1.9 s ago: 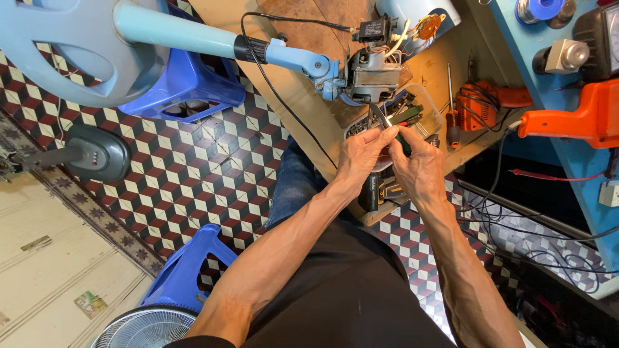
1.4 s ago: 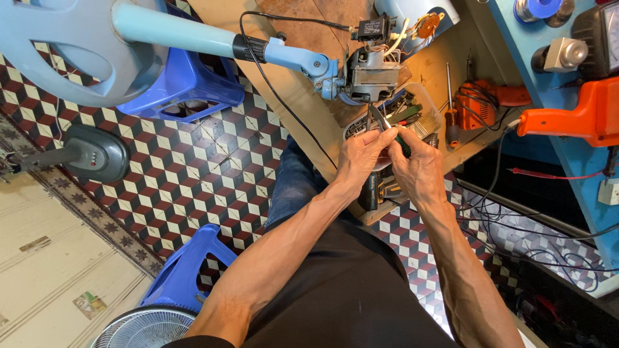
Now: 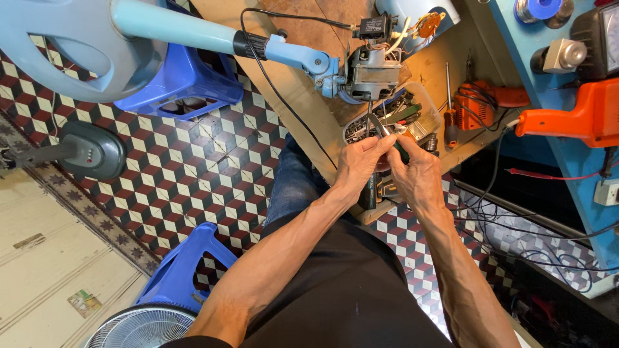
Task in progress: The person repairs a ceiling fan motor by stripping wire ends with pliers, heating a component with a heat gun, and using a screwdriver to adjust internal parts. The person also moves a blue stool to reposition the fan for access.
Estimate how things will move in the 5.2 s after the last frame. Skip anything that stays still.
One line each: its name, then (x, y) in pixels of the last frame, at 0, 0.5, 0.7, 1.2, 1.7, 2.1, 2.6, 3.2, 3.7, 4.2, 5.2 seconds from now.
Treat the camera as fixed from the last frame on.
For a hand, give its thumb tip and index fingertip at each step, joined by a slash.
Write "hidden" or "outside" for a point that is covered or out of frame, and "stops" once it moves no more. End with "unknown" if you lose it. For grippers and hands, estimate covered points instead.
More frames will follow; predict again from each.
left hand: (389, 137)/(395, 149) (393, 130)/(396, 145) (393, 131)/(394, 149) (393, 136)/(395, 146) (393, 136)/(396, 137) (393, 138)/(397, 137) (391, 137)/(395, 135) (391, 138)/(394, 139) (391, 137)/(395, 143) stops

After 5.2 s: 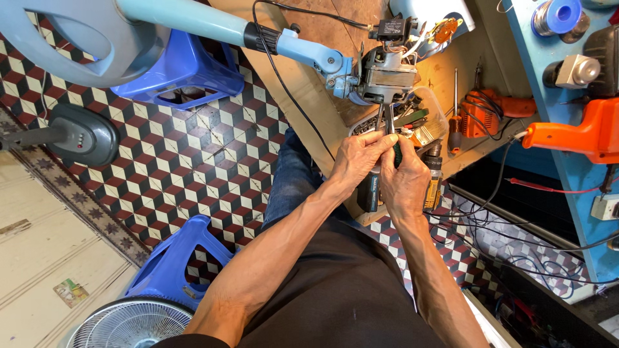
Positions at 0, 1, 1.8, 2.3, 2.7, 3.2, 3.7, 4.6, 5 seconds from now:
left hand: (392, 137)/(393, 146) (397, 129)/(400, 139) (392, 128)/(403, 130) (390, 125)/(398, 130) (392, 125)/(398, 130) (393, 124)/(397, 129) (392, 125)/(396, 134) (393, 125)/(395, 138) (394, 125)/(396, 139)
right hand: (389, 144)/(393, 136) (397, 137)/(401, 127) (394, 137)/(399, 118) (394, 136)/(395, 116) (395, 135)/(397, 117) (394, 136)/(395, 119) stops

